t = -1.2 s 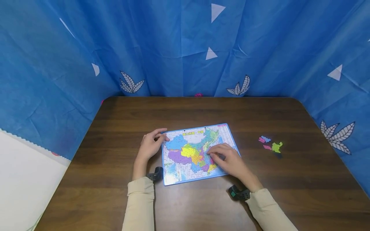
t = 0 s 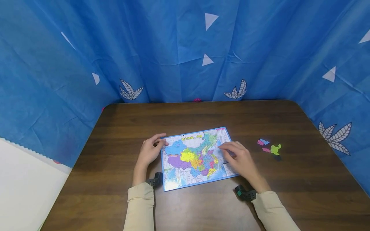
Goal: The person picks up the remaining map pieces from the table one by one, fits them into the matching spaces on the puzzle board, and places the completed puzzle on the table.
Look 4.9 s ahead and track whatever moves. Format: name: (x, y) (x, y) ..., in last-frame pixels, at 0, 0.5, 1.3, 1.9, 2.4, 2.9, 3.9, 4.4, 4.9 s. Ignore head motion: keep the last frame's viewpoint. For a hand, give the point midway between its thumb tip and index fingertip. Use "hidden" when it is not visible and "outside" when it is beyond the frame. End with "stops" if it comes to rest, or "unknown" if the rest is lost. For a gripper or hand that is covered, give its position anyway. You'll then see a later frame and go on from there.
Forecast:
left hand: (164, 138) (163, 139) (165, 140) (171, 138) (173, 140) (172, 140) (171, 139) stops
right hand: (221, 152) (232, 146) (240, 143) (240, 143) (240, 143) (241, 143) (244, 142) (236, 148) (236, 147)

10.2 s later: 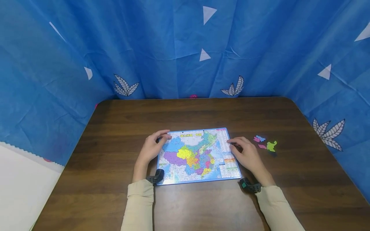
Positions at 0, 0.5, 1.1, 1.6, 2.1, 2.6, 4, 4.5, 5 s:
blue map piece: (261, 139) (261, 139) (261, 139) (261, 139) (261, 139) (261, 139) (258, 139) (256, 138) (240, 137)
right hand: (230, 146) (230, 146) (230, 146) (232, 144) (245, 138) (253, 137) (256, 138) (257, 137) (242, 136)

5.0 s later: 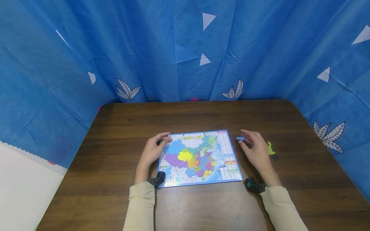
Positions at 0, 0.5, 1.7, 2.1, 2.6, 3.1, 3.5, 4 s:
blue map piece: (241, 139) (226, 139) (212, 143) stops
right hand: (242, 138) (227, 139) (212, 146) (212, 147) (214, 147) (231, 143) (249, 139) (265, 141)

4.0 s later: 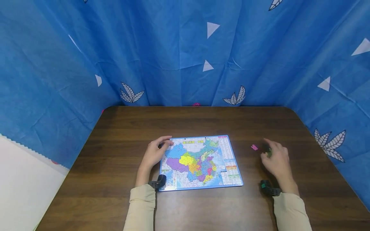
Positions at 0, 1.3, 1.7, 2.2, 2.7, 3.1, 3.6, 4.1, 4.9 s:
lime green map piece: (269, 153) (258, 148) (255, 148) (254, 147) (242, 139) (224, 139) (215, 142) stops
elongated pink map piece: hidden (254, 151) (251, 152) (241, 156) stops
right hand: (266, 147) (261, 148) (257, 149) (255, 149) (244, 142) (226, 141) (216, 144) (214, 147) (215, 147)

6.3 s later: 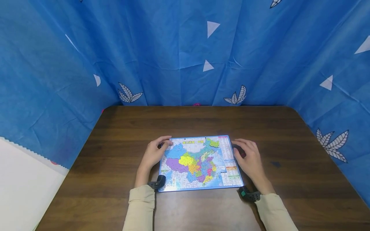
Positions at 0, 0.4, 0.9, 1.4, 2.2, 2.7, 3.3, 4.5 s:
notched magenta map piece: (249, 144) (249, 144) (249, 144) hidden hidden (239, 146) (238, 147) (234, 149)
right hand: (235, 147) (246, 144) (248, 145) (242, 146) (239, 148) (237, 147) (237, 148) (232, 152)

